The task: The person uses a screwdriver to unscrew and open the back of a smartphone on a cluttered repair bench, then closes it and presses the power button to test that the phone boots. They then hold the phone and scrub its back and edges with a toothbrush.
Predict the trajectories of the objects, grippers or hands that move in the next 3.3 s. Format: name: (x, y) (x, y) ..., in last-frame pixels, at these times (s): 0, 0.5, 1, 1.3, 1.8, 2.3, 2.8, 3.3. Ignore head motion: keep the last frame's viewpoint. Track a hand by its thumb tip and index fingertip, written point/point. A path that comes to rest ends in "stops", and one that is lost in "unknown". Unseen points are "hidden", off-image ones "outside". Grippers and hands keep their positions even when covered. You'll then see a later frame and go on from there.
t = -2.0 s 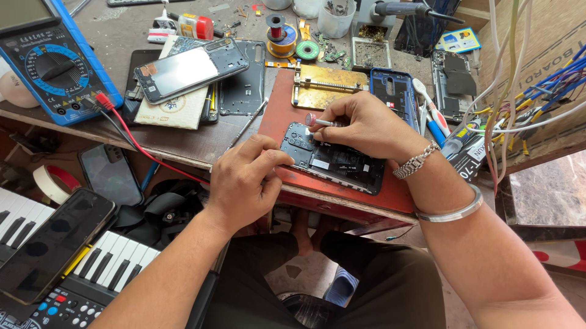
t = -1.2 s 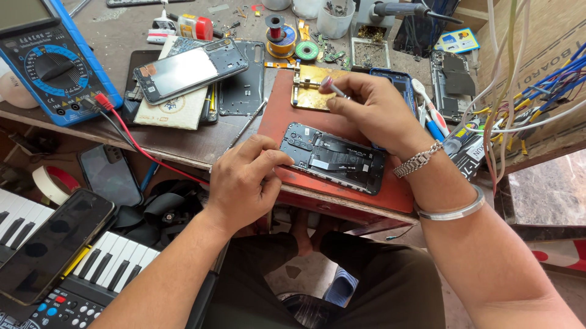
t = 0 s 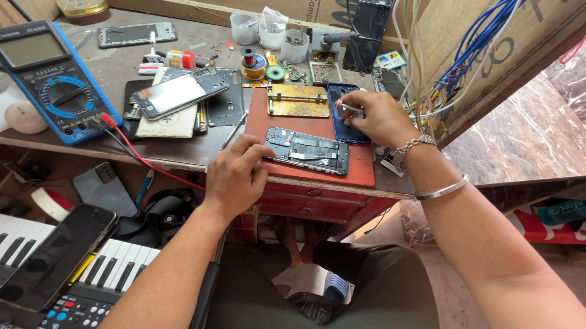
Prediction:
silver precision screwdriver with pink cap: (352, 110) (350, 108) (318, 99) (309, 110) (309, 117) (303, 130) stops
smartphone body with black screen: (306, 151) (307, 152) (309, 155) (309, 158) (312, 164) stops
left hand: (259, 163)/(269, 156) (259, 166)/(271, 158) (276, 167)/(279, 149) (297, 169)/(289, 139) (301, 173)/(285, 145) (303, 170)/(289, 148) stops
right hand: (351, 118)/(340, 103) (347, 116)/(337, 103) (313, 113)/(314, 81) (299, 123)/(302, 95) (300, 127)/(307, 102) (296, 141)/(301, 116) stops

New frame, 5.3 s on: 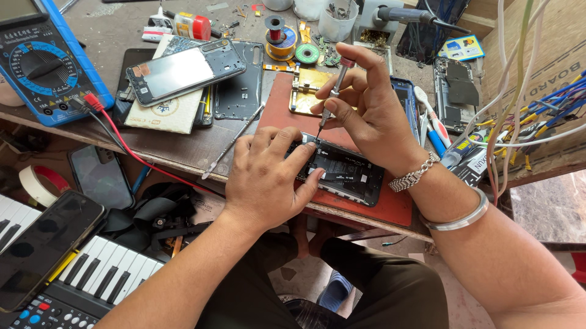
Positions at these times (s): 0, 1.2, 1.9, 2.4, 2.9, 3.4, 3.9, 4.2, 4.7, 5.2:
silver precision screwdriver with pink cap: (333, 96) (337, 112) (330, 105) (344, 89) (408, 78) (469, 194) (413, 172) (415, 166) (463, 161) (454, 136)
smartphone body with black screen: (337, 172) (335, 169) (334, 170) (334, 169) (334, 164) (335, 159) stops
left hand: (319, 173)/(311, 147) (318, 173)/(310, 147) (317, 173)/(309, 147) (314, 171)/(305, 140) (316, 166)/(310, 145) stops
right hand: (327, 106)/(339, 50) (334, 95)/(345, 72) (329, 99)/(342, 68) (332, 102)/(365, 47) (395, 92)/(466, 44) (461, 191)/(517, 171) (406, 185)/(416, 167) (406, 175)/(416, 164) (452, 168)/(468, 156) (461, 137)/(465, 116)

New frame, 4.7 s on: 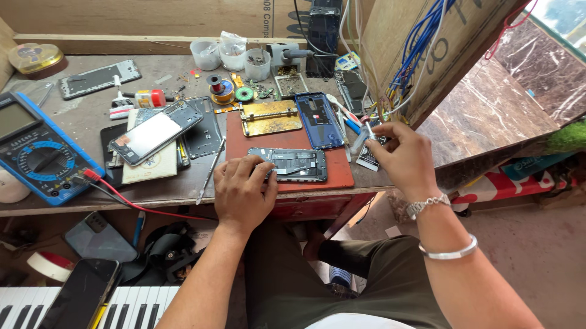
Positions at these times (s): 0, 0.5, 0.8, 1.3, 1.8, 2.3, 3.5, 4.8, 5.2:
silver precision screwdriver with pink cap: (372, 135) (362, 122) (357, 122) (353, 130) (370, 126) (372, 128) (270, 119) (259, 125) (259, 125)
right hand: (367, 143)/(374, 131) (365, 121)/(363, 106) (355, 126)/(349, 118) (347, 139)/(349, 126) (358, 128)/(363, 127) (359, 128)/(367, 124) (267, 123)/(267, 117) (321, 118)/(316, 109) (317, 121)/(314, 110)

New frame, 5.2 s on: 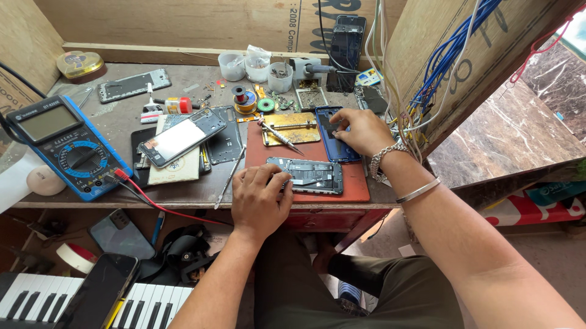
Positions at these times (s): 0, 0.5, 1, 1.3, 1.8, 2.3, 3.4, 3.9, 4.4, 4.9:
blue phone back cover: (335, 135) (335, 135) (335, 135) (341, 135) (344, 134) (350, 134) (360, 133) (356, 129) (349, 133) (354, 138)
small SIM card tray: (336, 132) (314, 148) stops
right hand: (336, 135)/(334, 123) (317, 147)/(312, 132) (343, 133)/(347, 126) (355, 147)/(361, 138) (363, 142)/(365, 128) (361, 135)/(366, 122) (368, 133)/(371, 127) (368, 130)/(374, 126) (371, 136)/(376, 123) (364, 153)/(351, 131)

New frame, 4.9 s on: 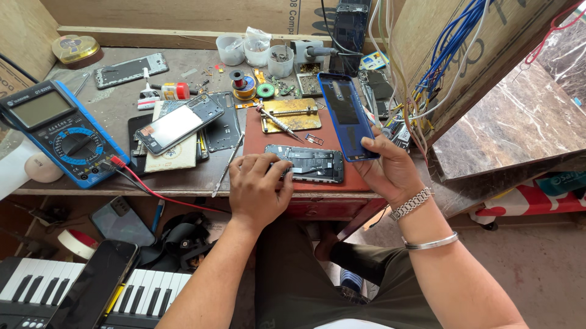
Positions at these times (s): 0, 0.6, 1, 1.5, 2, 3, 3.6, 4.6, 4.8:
smartphone body with black screen: (305, 164) (303, 164) (297, 158) stops
blue phone back cover: (348, 117) (355, 121) (342, 120) (341, 114) (350, 110) (297, 157) stops
left hand: (289, 174)/(288, 165) (292, 176)/(289, 168) (284, 172)/(281, 162) (278, 166)/(275, 154) (269, 171)/(258, 147) (254, 171)/(249, 147) (256, 172)/(256, 148) (260, 177)/(269, 169) (260, 178)/(270, 170)
right hand: (366, 141)/(354, 117) (369, 139)/(362, 115) (358, 132)/(348, 106) (370, 110)/(334, 107) (377, 119)/(343, 112) (313, 181)/(300, 163) (315, 181)/(300, 164) (314, 177)/(303, 160) (311, 184)/(304, 160)

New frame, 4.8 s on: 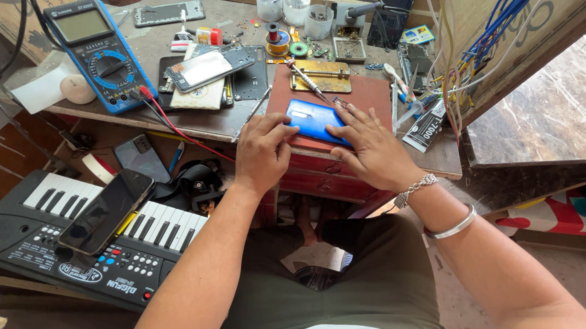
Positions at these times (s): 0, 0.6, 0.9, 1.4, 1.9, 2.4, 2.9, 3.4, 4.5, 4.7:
smartphone body with black screen: (321, 123) (321, 124) (321, 124) (325, 134) (334, 138) (325, 125) (314, 125) (312, 125) (314, 117) (330, 122)
blue phone back cover: (321, 122) (321, 123) (321, 122) (325, 131) (335, 133) (325, 119) (314, 119) (313, 119) (315, 111) (331, 124)
left hand: (283, 139)/(294, 132) (281, 140)/(292, 131) (281, 138)/(292, 130) (287, 138)/(292, 130) (301, 138)/(299, 115) (293, 128)/(291, 114) (282, 125)/(287, 110) (282, 123)/(285, 111) (277, 125)/(276, 115) (294, 137)/(291, 127)
right hand: (333, 153)/(329, 129) (330, 168)/(328, 129) (331, 165)/(328, 126) (336, 166)/(334, 135) (356, 151)/(347, 133) (348, 130)/(343, 114) (350, 128)/(339, 114) (348, 128)/(338, 114) (355, 122)/(349, 111) (363, 114)/(366, 97)

